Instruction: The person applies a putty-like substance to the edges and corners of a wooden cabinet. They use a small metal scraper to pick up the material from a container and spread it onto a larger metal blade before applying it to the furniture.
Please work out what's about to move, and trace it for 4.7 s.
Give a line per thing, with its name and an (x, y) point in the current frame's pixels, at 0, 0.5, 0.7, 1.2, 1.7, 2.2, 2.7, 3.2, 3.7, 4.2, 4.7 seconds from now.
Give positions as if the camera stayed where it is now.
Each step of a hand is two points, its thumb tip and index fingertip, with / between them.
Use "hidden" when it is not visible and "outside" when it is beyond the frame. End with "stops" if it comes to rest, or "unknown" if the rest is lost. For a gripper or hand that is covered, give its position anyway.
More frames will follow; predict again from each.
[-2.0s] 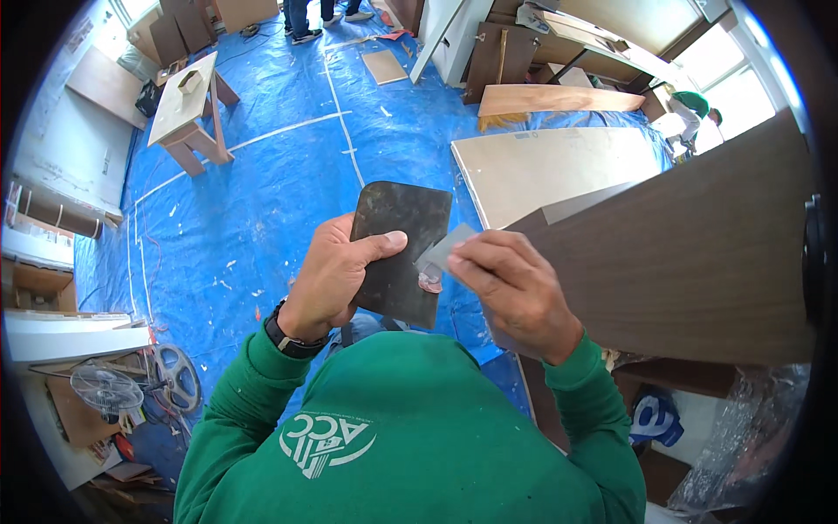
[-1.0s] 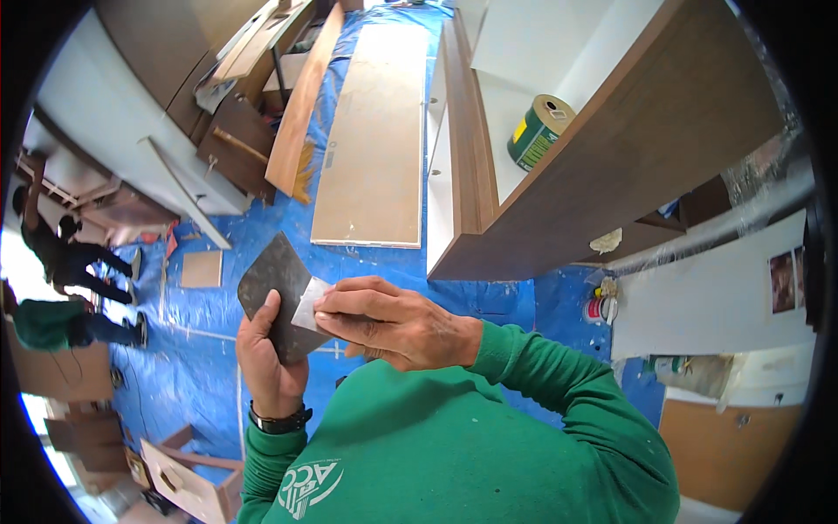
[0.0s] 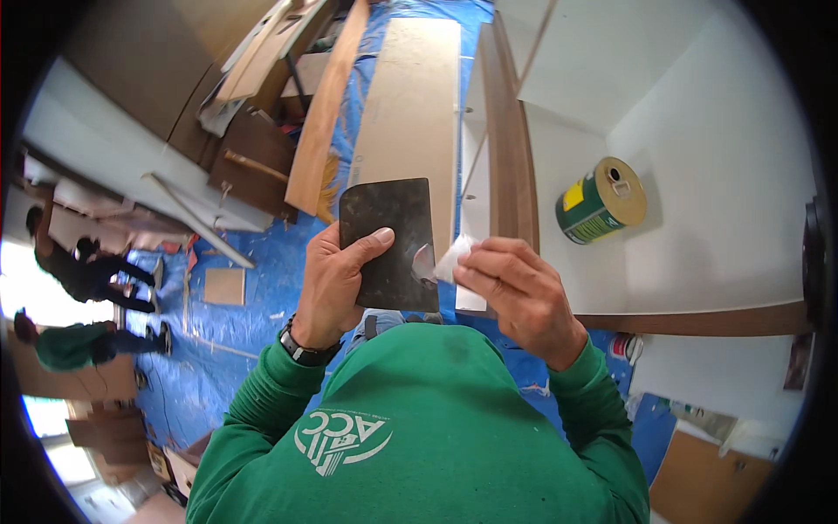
large dark metal blade: (390, 245) (384, 158) (362, 147) (350, 125) (402, 69) (431, 67) (428, 84) (447, 63) (401, 43) (422, 55) (446, 57)
small gray metal scraper: (457, 261) (428, 179) (412, 158) (371, 146) (429, 70) (486, 110) (480, 125) (481, 94) (462, 78) (516, 82) (530, 113)
left hand: (390, 232)/(396, 218) (386, 145)/(397, 141) (363, 137)/(376, 132) (350, 119)/(359, 114) (395, 58)/(402, 58) (433, 55)/(436, 61) (436, 72)/(429, 85) (453, 53)/(444, 61) (405, 34)/(405, 41) (426, 48)/(424, 56) (448, 50)/(446, 56)
right hand: (478, 295)/(465, 271) (437, 218)/(426, 188) (416, 195)/(410, 169) (375, 175)/(370, 155) (433, 96)/(430, 69) (488, 125)/(493, 112) (476, 135)/(486, 127) (477, 107)/(486, 99) (460, 81)/(466, 77) (519, 81)/(528, 86) (534, 111)/(541, 120)

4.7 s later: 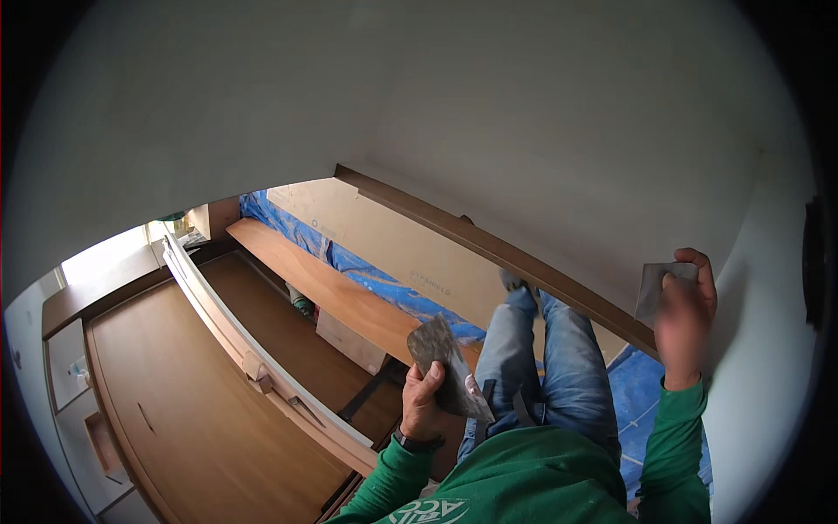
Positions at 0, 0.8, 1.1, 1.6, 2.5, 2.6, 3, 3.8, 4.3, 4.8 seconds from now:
large dark metal blade: (449, 369) (417, 268) (419, 259) (417, 276) (425, 268) (432, 269) (421, 274) (414, 269) (415, 284) (383, 280)
small gray metal scraper: (665, 291) (561, 299) (488, 287) (491, 292) (523, 279) (500, 276) (505, 315) (513, 277) (494, 303) (493, 325)
left hand: (429, 362)/(437, 354) (410, 266)/(410, 247) (418, 255)/(420, 240) (420, 268)/(428, 255) (427, 260)/(431, 245) (438, 264)/(442, 246) (427, 273)/(422, 254) (402, 261)/(406, 246) (415, 275)/(413, 260) (373, 276)/(366, 255)
right hand: (669, 282)/(679, 252) (565, 315)/(583, 290) (503, 336)/(486, 315) (510, 340)/(494, 316) (537, 327)/(522, 303) (522, 322)/(511, 300) (529, 360)/(512, 339) (532, 333)/(516, 303) (522, 345)/(502, 328) (527, 361)/(502, 343)

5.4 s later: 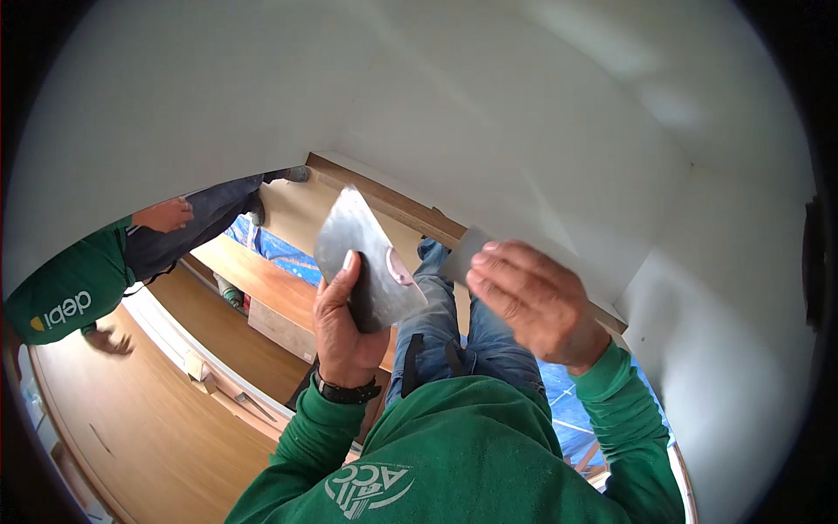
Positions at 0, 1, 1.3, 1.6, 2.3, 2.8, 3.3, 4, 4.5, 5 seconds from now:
large dark metal blade: (368, 262) (381, 239) (376, 245) (348, 258) (358, 254) (362, 251) (367, 251) stops
small gray metal scraper: (469, 257) (490, 262) (472, 262) (487, 202) (462, 198) (458, 201) stops
left hand: (345, 259)/(353, 238) (385, 248)/(378, 225) (381, 257)/(368, 229) (349, 267)/(342, 243) (352, 257)/(350, 240) (359, 253)/(357, 239) (364, 253)/(362, 240) stops
right hand: (498, 297)/(477, 274) (478, 263)/(494, 247) (462, 264)/(475, 234) (482, 198)/(491, 168) (455, 186)/(456, 171) (451, 193)/(453, 177) (450, 193)/(451, 174) stops

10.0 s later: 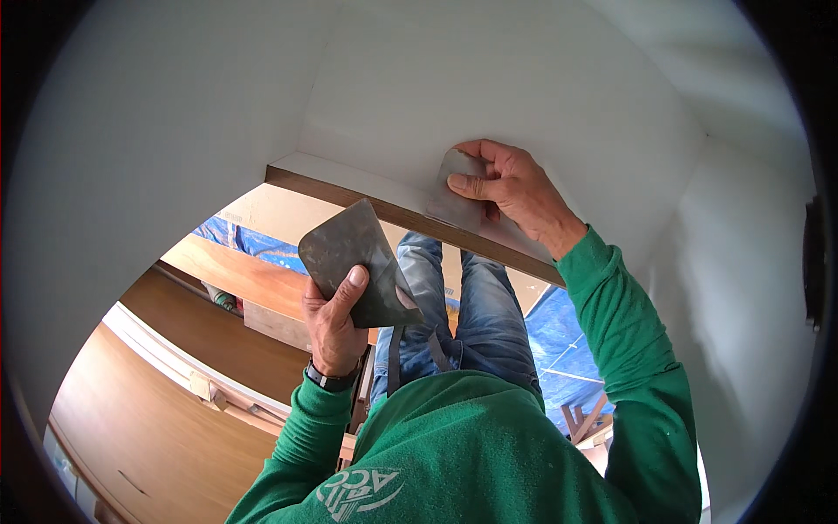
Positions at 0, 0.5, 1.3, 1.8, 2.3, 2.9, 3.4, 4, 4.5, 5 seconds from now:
large dark metal blade: (357, 266) (376, 229) (377, 223) (375, 223) (376, 222) (376, 220) (376, 221) (368, 232) (403, 238) (383, 260)
small gray metal scraper: (457, 187) (458, 192) (462, 185) (452, 194) (453, 192) (451, 193) (451, 185) (493, 178) (481, 242) (536, 230)
left hand: (354, 270)/(347, 249) (371, 236)/(366, 212) (371, 228)/(365, 206) (370, 227)/(365, 203) unknown
right hand: (448, 181)/(448, 158) (446, 186)/(447, 160) (455, 173)/(454, 149) (447, 186)/(441, 160) (445, 184)/(441, 160) (441, 193)/(449, 162) (448, 182)/(453, 152) (490, 164)/(489, 140) (487, 219)/(478, 203) (542, 219)/(553, 211)

